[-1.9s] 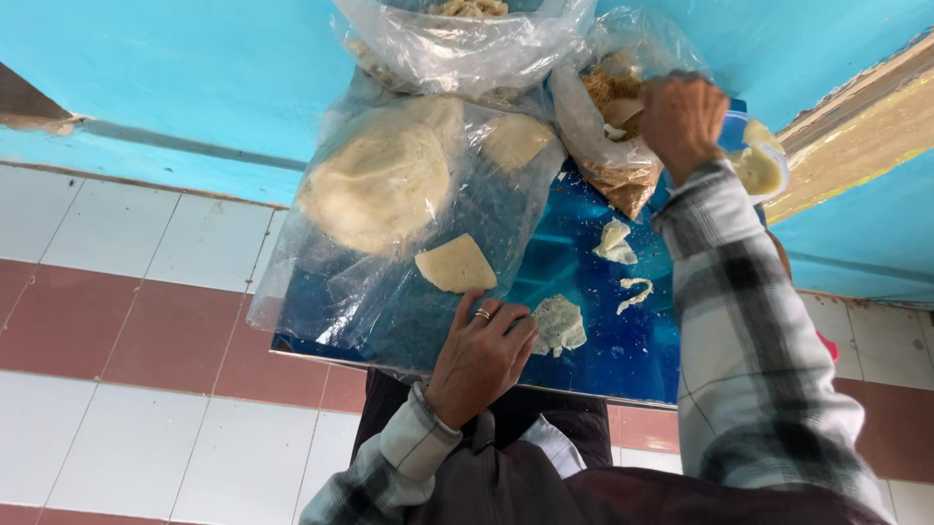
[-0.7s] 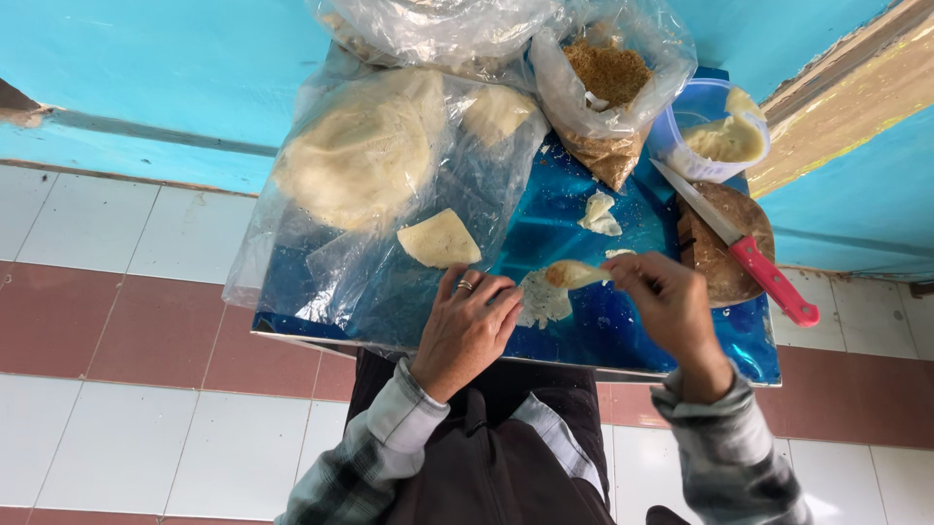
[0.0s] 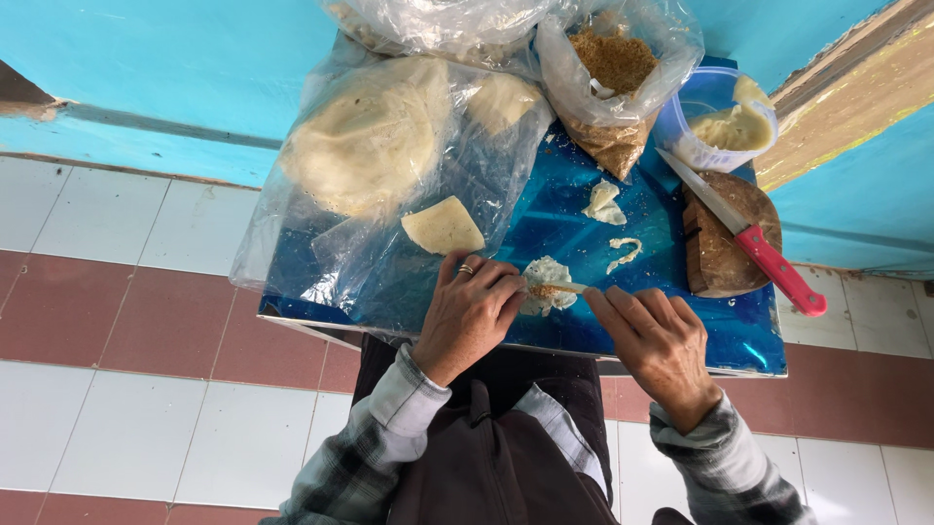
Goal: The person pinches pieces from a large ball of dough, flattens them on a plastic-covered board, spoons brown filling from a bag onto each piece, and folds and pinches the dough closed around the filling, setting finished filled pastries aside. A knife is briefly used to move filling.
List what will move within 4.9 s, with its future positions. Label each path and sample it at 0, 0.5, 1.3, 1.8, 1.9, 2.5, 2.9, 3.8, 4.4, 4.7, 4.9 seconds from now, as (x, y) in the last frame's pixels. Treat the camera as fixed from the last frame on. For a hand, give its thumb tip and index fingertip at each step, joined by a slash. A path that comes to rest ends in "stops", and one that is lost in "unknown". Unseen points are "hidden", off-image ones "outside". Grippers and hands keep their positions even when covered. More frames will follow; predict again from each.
small pale plastic spoon: (560, 287) (642, 162) (624, 78) stops
left hand: (523, 295)/(519, 286) (520, 295)/(522, 287) (511, 292)/(510, 275) (531, 299)/(535, 268) (525, 305)/(535, 270) (524, 299)/(528, 289) (528, 300)/(524, 292) (514, 305)/(516, 292) (527, 316)/(525, 305) (535, 303)/(527, 301) (533, 303)/(531, 299)
right hand: (613, 313)/(591, 286) (686, 178)/(664, 156) (555, 293)/(564, 286) (551, 301)/(564, 281) (554, 304)/(560, 280) (543, 307)/(543, 293) (541, 293)/(543, 281) (543, 307)/(549, 298) (539, 305)/(548, 298) (540, 299)/(551, 288) (573, 288)/(572, 279)

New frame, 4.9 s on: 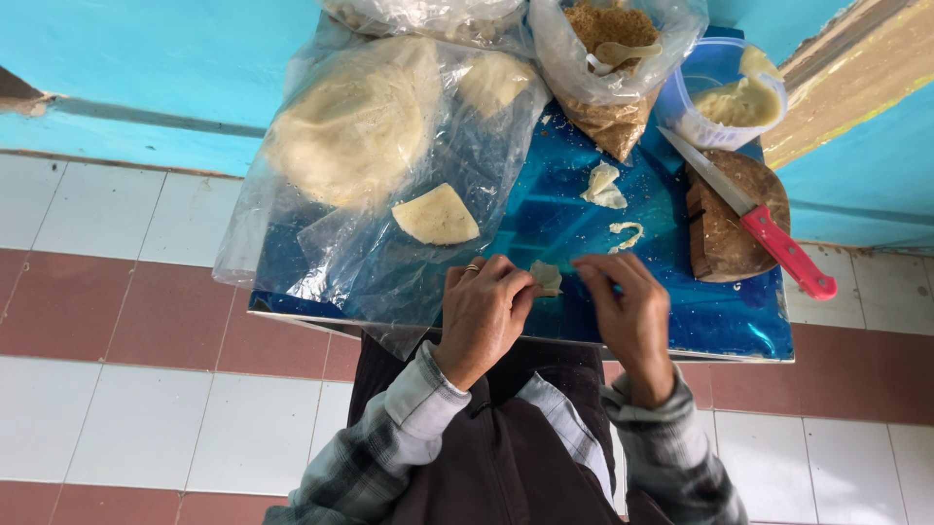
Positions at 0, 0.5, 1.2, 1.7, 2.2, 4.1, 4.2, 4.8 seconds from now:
thin leaf-shaped dough wrapper: (603, 187) (603, 187) (603, 187) (603, 187) (603, 187) (598, 184) (594, 186) (597, 259)
left hand: (533, 291)/(530, 287) (533, 292)/(527, 287) (530, 295)/(529, 287) (524, 280)/(522, 279) (519, 277)/(521, 275) (539, 23)/(551, 11) (560, 108)/(568, 103) (575, 247)/(581, 235)
right hand: (573, 275)/(572, 266) (554, 304)/(558, 287) (548, 285)/(554, 276) (540, 293)/(545, 280) (540, 288)/(547, 276) (601, 202)/(606, 189) (601, 195)/(606, 187) (634, 248)/(622, 233)

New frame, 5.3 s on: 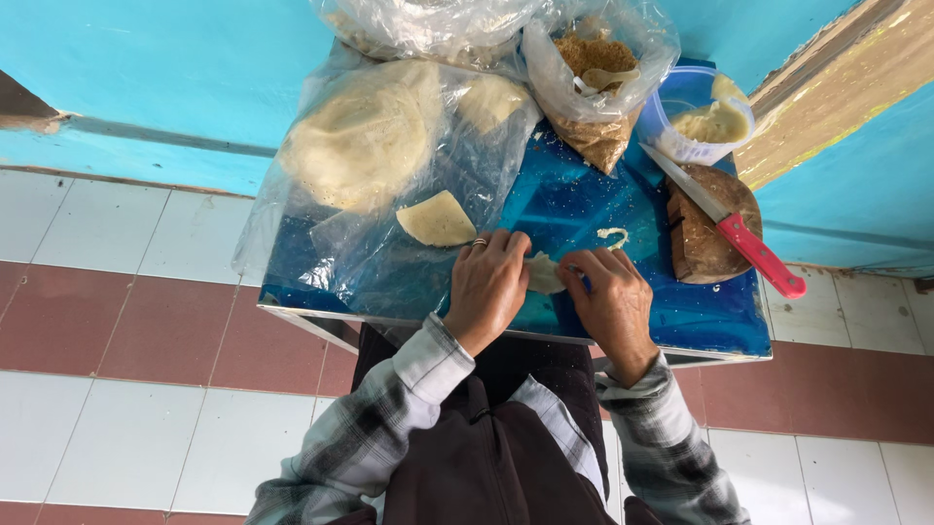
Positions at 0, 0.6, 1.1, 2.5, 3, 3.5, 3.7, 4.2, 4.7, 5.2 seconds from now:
thin curly dough strip: (614, 238) (605, 246) hidden (537, 241) (415, 323) (292, 232) (305, 231) (300, 237) stops
left hand: (525, 259)/(524, 257) (521, 279)/(538, 268) (537, 249)/(546, 248) (395, 287)/(383, 247) (413, 342)/(392, 304) (295, 240)/(285, 208) (296, 232)/(286, 212) (278, 259)/(289, 236) (219, 340)/(212, 327) (327, 351)/(322, 349)
right hand: (564, 270)/(566, 262) (621, 242)/(624, 233) (569, 280)/(566, 268) (546, 270)/(552, 249) (436, 325)/(435, 308) (531, 274)/(531, 261) (697, 152)/(692, 140) (678, 158)/(686, 137) (694, 158)/(689, 136) (694, 166)/(694, 142)

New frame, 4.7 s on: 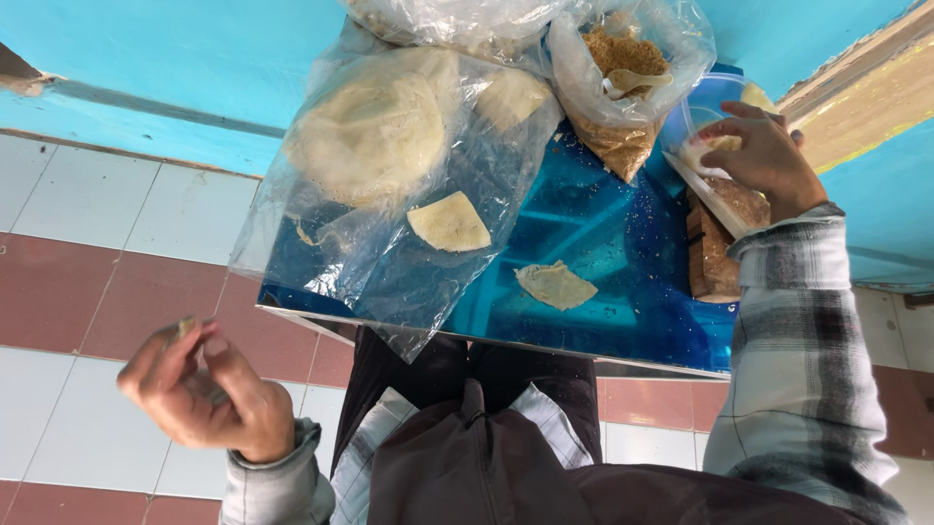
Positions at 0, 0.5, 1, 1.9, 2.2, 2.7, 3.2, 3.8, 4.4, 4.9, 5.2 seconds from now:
small pale plastic spoon: (635, 80) (635, 80) (635, 80) (635, 80) (635, 80) (635, 80) (635, 80) (625, 86) (645, 60) (662, 99) (604, 256)
left hand: (212, 338)/(206, 325) (327, 356)/(324, 355) (413, 362)/(419, 350) (537, 323)/(546, 294) (538, 323)/(546, 295) (538, 323)/(546, 293) (538, 324)/(544, 294) (536, 328)/(547, 290) (537, 330)/(542, 294) (523, 314)/(522, 294) (525, 311)/(531, 287)
right hand: (710, 167)/(706, 143) (709, 175)/(711, 150) (723, 167)/(722, 141) (611, 277)/(577, 263) (605, 283)/(571, 259) (606, 284)/(570, 260) (611, 305)/(571, 280) (653, 87)/(650, 84) (685, 53)/(674, 53) (706, 113)/(693, 108) (645, 256)/(636, 247)

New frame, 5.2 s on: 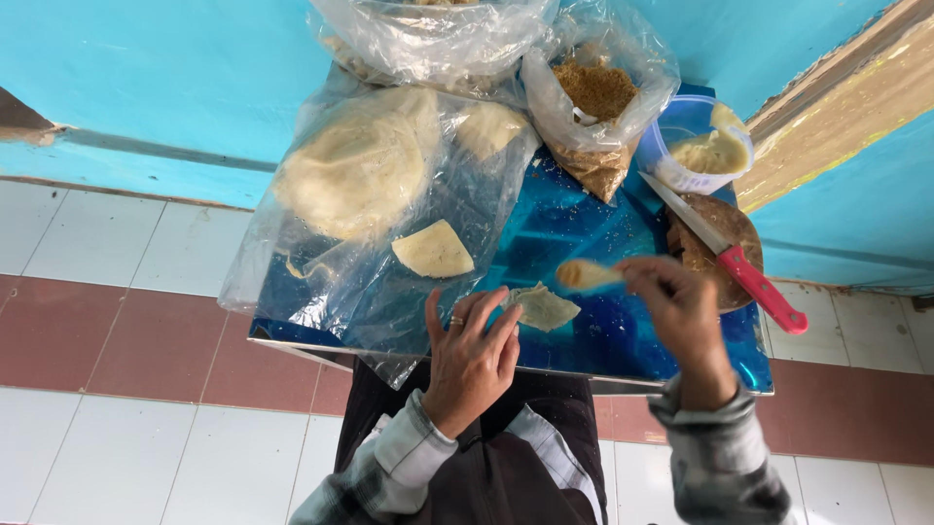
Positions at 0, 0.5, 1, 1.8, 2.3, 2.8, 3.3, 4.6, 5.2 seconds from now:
small pale plastic spoon: (590, 274) (563, 306) (564, 309) (572, 305) (581, 300) (604, 109) (595, 113) stops
left hand: (515, 331)/(519, 308) (544, 303)/(530, 292) (529, 305)/(521, 295) (520, 321)/(515, 309) (545, 323)/(539, 319) (501, 303)/(498, 295) (514, 303)/(509, 303) (522, 330)/(534, 302) (525, 327)/(541, 292)
right hand: (631, 272)/(622, 263) (592, 300)/(586, 292) (596, 307)/(591, 300) (609, 306)/(603, 298) (620, 304)/(616, 296) (643, 118)/(640, 110) (573, 312)/(589, 303) (559, 338)/(566, 315) (551, 332)/(547, 314)

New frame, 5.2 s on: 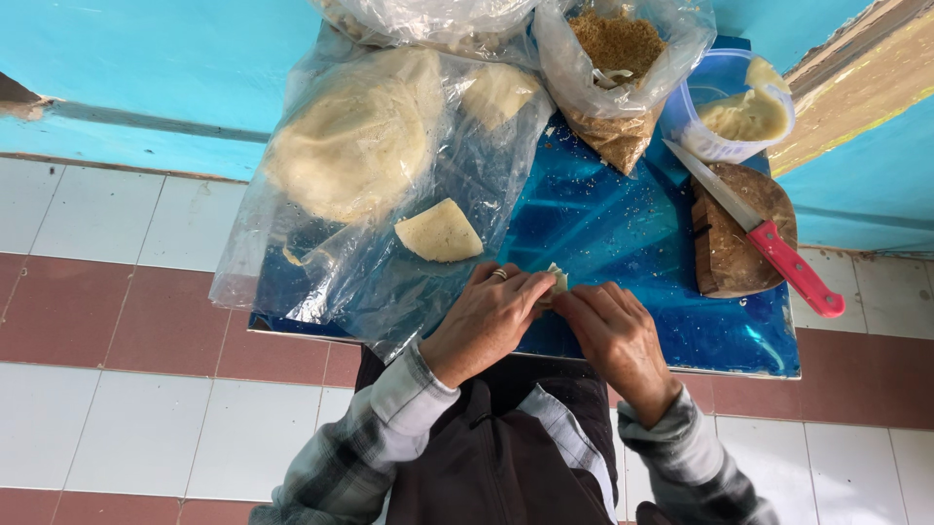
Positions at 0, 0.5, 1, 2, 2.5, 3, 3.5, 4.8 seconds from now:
left hand: (537, 308)/(554, 272) (542, 296)/(546, 289) (536, 284)/(540, 263) (540, 295)/(538, 287) (544, 267)/(543, 263) (541, 252)/(544, 247) (535, 289)/(534, 281) (529, 262)/(536, 232)
right hand: (565, 313)/(561, 295) (556, 292)/(561, 281) (553, 296)/(558, 287) (551, 288)/(563, 275) (550, 296)/(552, 285) (545, 293)/(551, 285) (540, 283)/(551, 272) (603, 185)/(599, 168)

